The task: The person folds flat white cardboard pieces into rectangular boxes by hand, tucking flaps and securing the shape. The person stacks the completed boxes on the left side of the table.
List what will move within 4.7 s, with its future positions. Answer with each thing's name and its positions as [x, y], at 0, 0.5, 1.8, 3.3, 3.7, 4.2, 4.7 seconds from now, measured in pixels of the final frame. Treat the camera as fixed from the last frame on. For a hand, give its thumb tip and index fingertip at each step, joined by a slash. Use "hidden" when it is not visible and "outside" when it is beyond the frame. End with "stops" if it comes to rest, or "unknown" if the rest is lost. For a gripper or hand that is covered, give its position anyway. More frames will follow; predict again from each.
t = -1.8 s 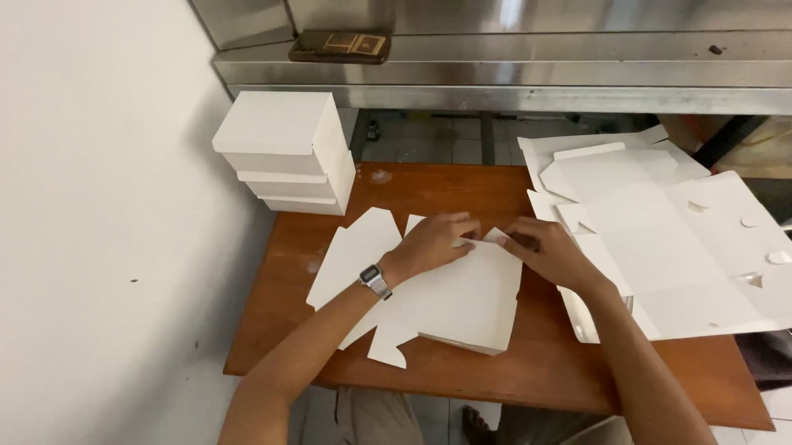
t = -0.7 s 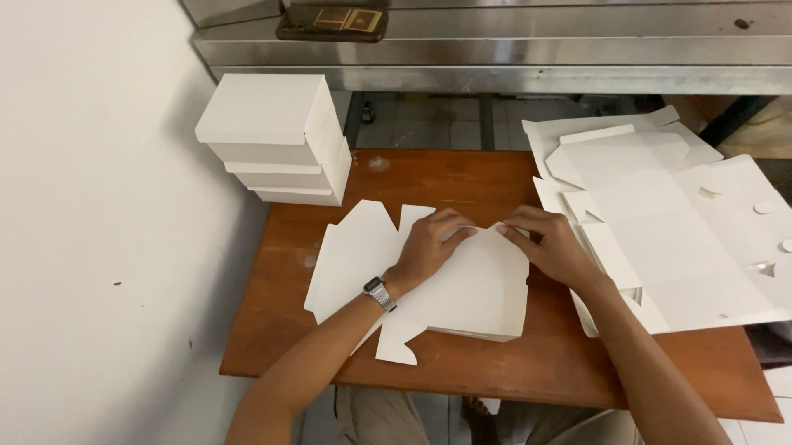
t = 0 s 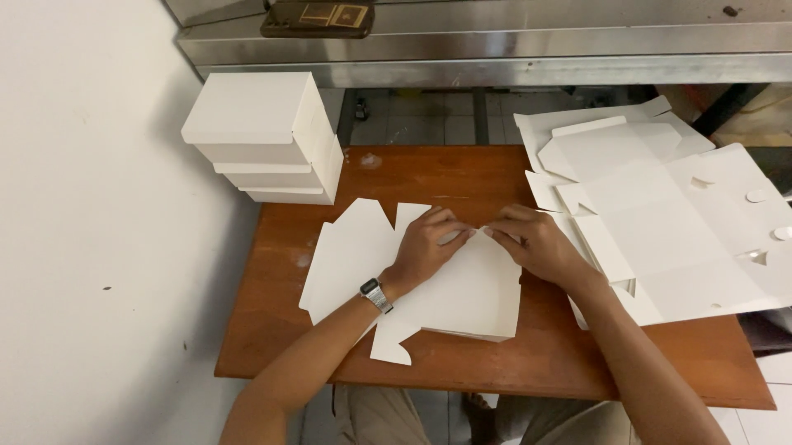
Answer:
white cardboard folding box: [427, 279] [427, 283] [452, 213] [428, 254] [449, 210] [447, 216] [444, 218]
left hand: [472, 230]/[472, 231] [471, 239]/[468, 198] [413, 216]/[374, 177] [375, 230]/[376, 217] [389, 203]/[390, 195] [407, 214]/[394, 225] [398, 215]/[398, 197]
right hand: [492, 232]/[484, 232] [490, 239]/[483, 239] [501, 216]/[503, 216] [497, 251]/[482, 224] [505, 220]/[501, 201] [506, 209]/[499, 201] [497, 229]/[496, 217]

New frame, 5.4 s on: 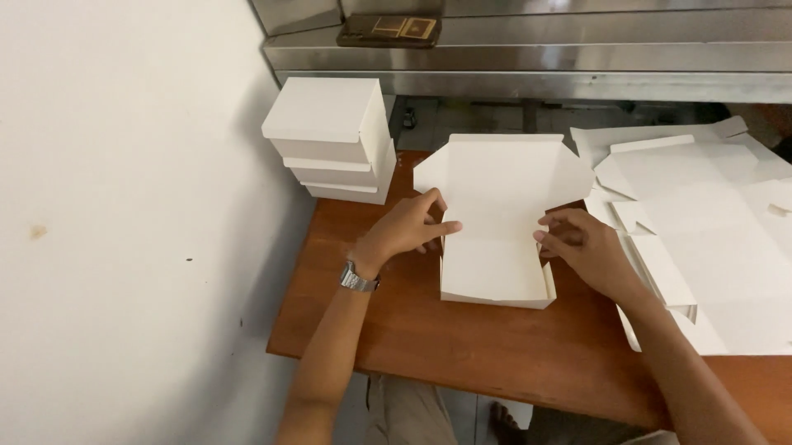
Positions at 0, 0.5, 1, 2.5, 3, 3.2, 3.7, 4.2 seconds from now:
white cardboard folding box: [497, 231] [497, 231] [497, 232] [496, 224] [490, 229] [491, 229] [486, 231] [477, 226]
left hand: [455, 229]/[446, 214] [459, 233]/[442, 219] [457, 233]/[444, 219] [525, 270]/[519, 274] [518, 278]/[517, 275] [511, 275]/[511, 273] [518, 268]/[515, 269] [517, 263]/[518, 259]
right hand: [536, 239]/[543, 223] [535, 241]/[541, 224] [535, 241]/[540, 225] [534, 248]/[530, 247] [530, 257]/[526, 257] [530, 257]/[531, 260] [527, 260]/[524, 267] [521, 260]/[517, 260]

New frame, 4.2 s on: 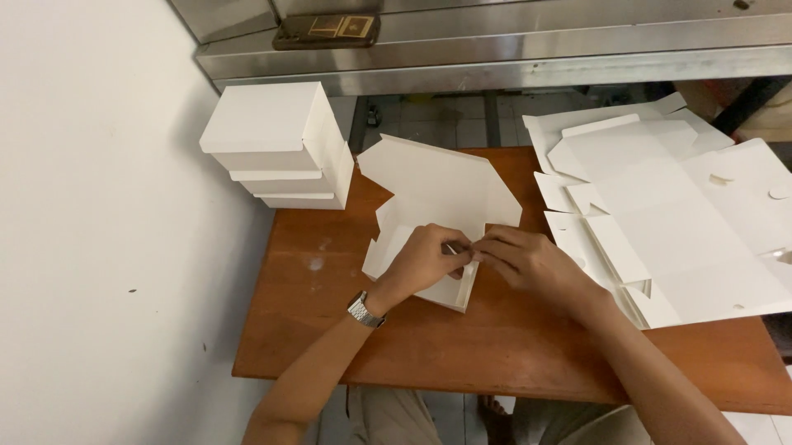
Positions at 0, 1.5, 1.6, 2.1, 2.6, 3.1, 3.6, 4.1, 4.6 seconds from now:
white cardboard folding box: [434, 224] [472, 205] [475, 208] [522, 229] [514, 232] [500, 211] [516, 228] [522, 233] [508, 208]
left hand: [477, 258]/[478, 253] [438, 240]/[431, 202] [436, 233]/[434, 212] [493, 327]/[480, 188] [483, 298]/[467, 192] [458, 268]/[439, 177] [444, 285]/[456, 186] [454, 288]/[460, 188] [447, 271]/[444, 170]
right hand: [480, 254]/[478, 253] [461, 282]/[449, 265] [457, 282]/[450, 259] [511, 232]/[505, 220] [512, 226]/[511, 236] [506, 216]/[500, 214] [503, 245]/[485, 206] [500, 240]/[486, 213] [534, 232]/[517, 214]

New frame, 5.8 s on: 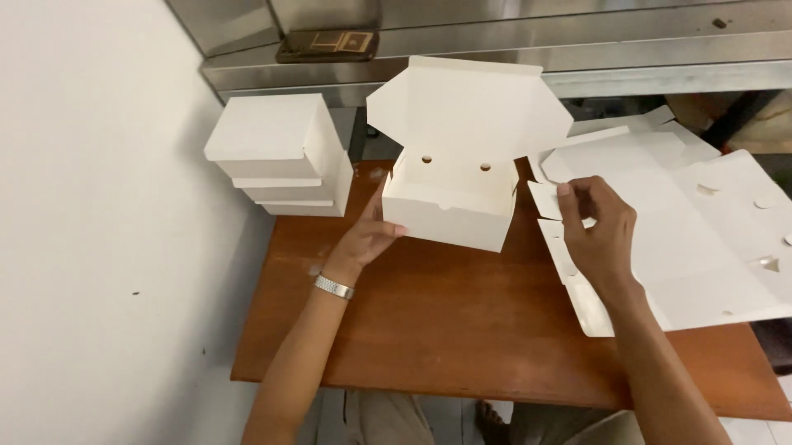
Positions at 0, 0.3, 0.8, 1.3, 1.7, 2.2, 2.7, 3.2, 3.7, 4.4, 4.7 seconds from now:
white cardboard folding box: [455, 173] [462, 196] [473, 191] [469, 199] [464, 202] [464, 218] [461, 223] [461, 222] [462, 220] [460, 223] [468, 215]
left hand: [410, 237]/[406, 173] [431, 260]/[420, 177] [447, 254]/[401, 178] [439, 233]/[406, 172] [445, 222]/[424, 172] [411, 194]/[413, 184] [413, 202]/[411, 189] [406, 213]/[416, 178] [413, 225]/[424, 197] [404, 265]/[415, 211] [434, 230]/[433, 187]
right hand: [563, 186]/[562, 194] [510, 208]/[517, 180] [529, 192]/[524, 181] [510, 210]/[567, 156] [501, 218]/[514, 176] [529, 204]/[519, 178] [523, 214]/[515, 195] [518, 220]/[513, 199] [518, 236]/[514, 216] [507, 277]/[511, 237] [493, 248]/[515, 206]

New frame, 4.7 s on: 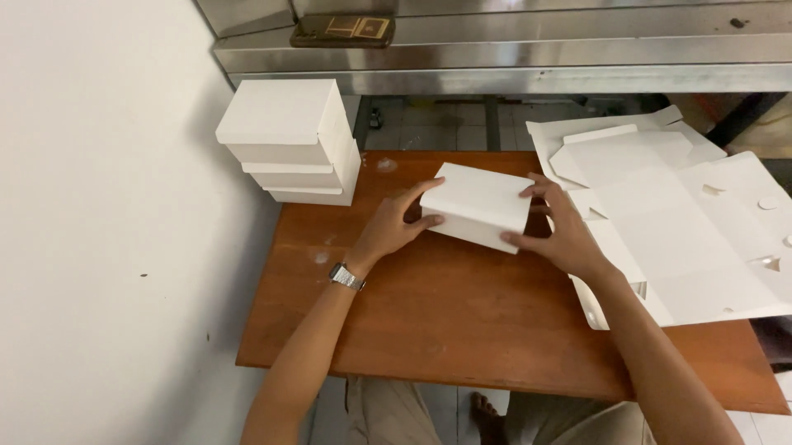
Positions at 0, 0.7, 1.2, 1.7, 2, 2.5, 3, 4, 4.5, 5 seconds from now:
white cardboard folding box: [478, 208] [482, 239] [496, 243] [496, 221] [501, 201] [485, 185] [498, 191] [511, 198] [474, 192] [478, 263]
left hand: [443, 221]/[443, 179] [414, 216]/[454, 201] [462, 218]/[467, 198] [468, 232]/[459, 198] [485, 256]/[458, 222] [474, 230]/[482, 227] [481, 243]/[494, 235] [489, 245]/[451, 186] [456, 192]/[446, 177] [462, 228]/[470, 228]
right hand: [501, 241]/[524, 200] [497, 247]/[527, 195] [529, 216]/[533, 197] [495, 230]/[515, 172] [620, 183]/[586, 144] [561, 219]/[583, 170] [643, 173]/[600, 146] [538, 199]/[594, 144] [531, 215]/[543, 159] [606, 213]/[523, 163]

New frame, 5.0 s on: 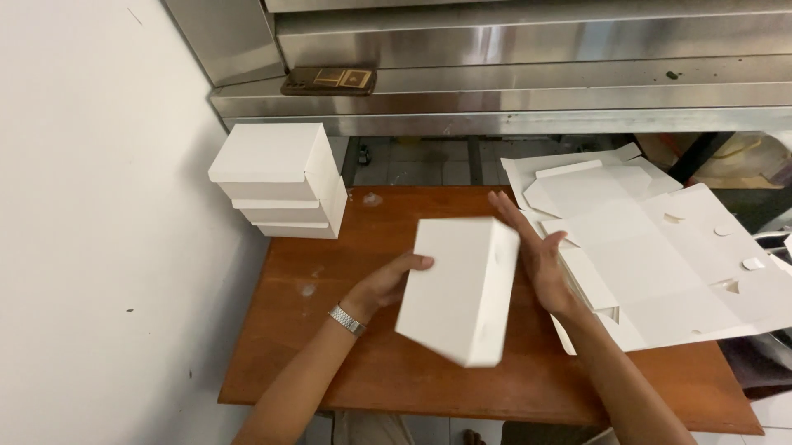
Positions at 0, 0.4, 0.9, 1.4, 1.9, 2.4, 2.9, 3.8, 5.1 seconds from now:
white cardboard folding box: [459, 290] [436, 238] [446, 219] [444, 221] [484, 201] [447, 249] [447, 218] [450, 221] [454, 236]
left hand: [442, 256]/[452, 257] [416, 219]/[438, 226] [421, 219]/[422, 214] [423, 232]/[403, 215] [401, 217]/[395, 195] [433, 273]/[445, 241] [430, 255]/[428, 218] [420, 242]/[415, 215] [435, 260]/[407, 198]
right hand: [566, 239]/[494, 196] [559, 216]/[488, 211] [497, 248]/[530, 194] [482, 242]/[529, 192] [491, 253]/[536, 203] [484, 254]/[498, 204] [518, 232]/[503, 199] [490, 259]/[490, 220] [500, 252]/[497, 205]

